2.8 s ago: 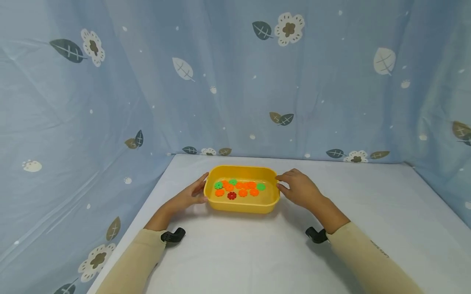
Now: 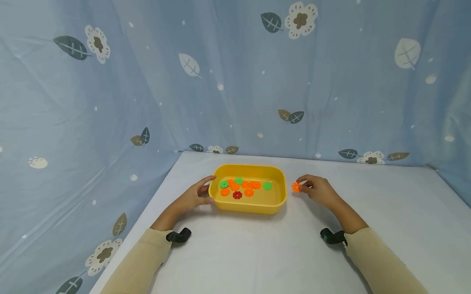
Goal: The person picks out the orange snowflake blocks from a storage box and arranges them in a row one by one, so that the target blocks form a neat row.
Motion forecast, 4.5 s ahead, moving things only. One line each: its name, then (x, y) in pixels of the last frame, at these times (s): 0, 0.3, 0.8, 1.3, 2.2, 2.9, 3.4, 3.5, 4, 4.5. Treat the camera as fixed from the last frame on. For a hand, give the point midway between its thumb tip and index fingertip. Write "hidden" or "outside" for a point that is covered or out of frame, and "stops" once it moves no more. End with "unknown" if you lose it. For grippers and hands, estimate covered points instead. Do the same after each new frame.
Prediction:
right hand: (297, 186) (300, 187) (301, 189) (305, 189) (278, 170) (256, 178) (255, 186) (255, 187) (254, 187) (258, 183)

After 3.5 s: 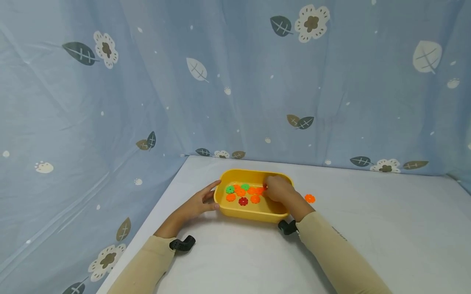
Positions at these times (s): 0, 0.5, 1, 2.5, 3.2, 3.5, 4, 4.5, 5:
orange snowflake block: (263, 190) (263, 191) (264, 190) (315, 192) (326, 199) stops
right hand: (262, 194) (261, 194) (265, 191) (318, 192) (327, 201) (327, 201) (327, 202) (327, 202) (320, 194)

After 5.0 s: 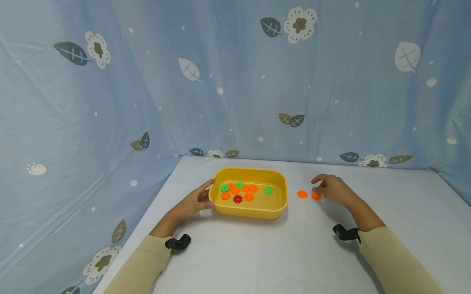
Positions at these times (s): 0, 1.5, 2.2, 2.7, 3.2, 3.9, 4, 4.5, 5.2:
orange snowflake block: (249, 197) (249, 197) (249, 197) (250, 196) (256, 189) (279, 184) (285, 185) (309, 189) (328, 194)
right hand: (312, 189) (248, 191) (248, 200) (249, 198) (255, 191) (281, 186) (288, 187) (312, 190) (332, 196)

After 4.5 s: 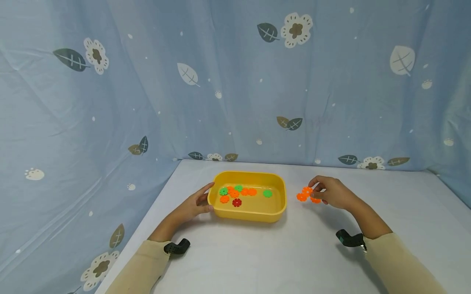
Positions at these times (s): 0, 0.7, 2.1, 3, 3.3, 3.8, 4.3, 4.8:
orange snowflake block: (308, 192) (326, 197) (327, 202) stops
right hand: (311, 193) (331, 199) (295, 181) (250, 193) (251, 199) (252, 199) (251, 197) (261, 191)

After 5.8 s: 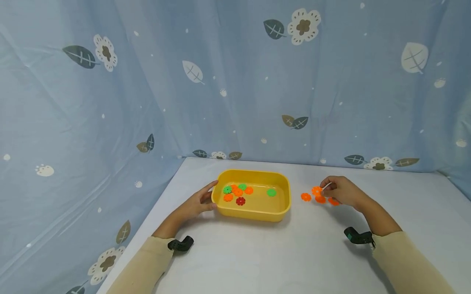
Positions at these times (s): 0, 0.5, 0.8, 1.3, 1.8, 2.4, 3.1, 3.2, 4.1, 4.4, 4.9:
orange snowflake block: (317, 192) (336, 197) (341, 199) (347, 201) stops
right hand: (321, 192) (340, 198) (345, 199) (352, 202) (354, 204) (354, 204) (321, 190) (313, 187) (253, 189) (249, 195) (251, 199)

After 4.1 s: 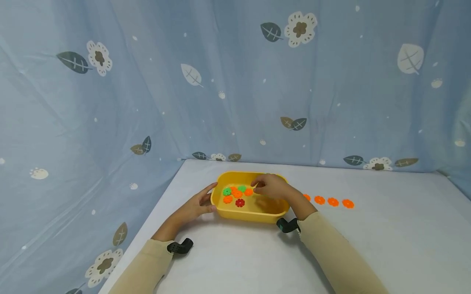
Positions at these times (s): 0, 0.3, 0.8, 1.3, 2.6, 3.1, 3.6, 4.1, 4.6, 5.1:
orange snowflake block: (249, 192) (249, 193) (250, 195) (253, 199) (270, 186) (292, 185) (314, 191) (334, 195) (349, 200) (359, 203)
right hand: (253, 191) (248, 197) (251, 201) (252, 202) (272, 187) (295, 186) (318, 192) (338, 198) (356, 201) (365, 204)

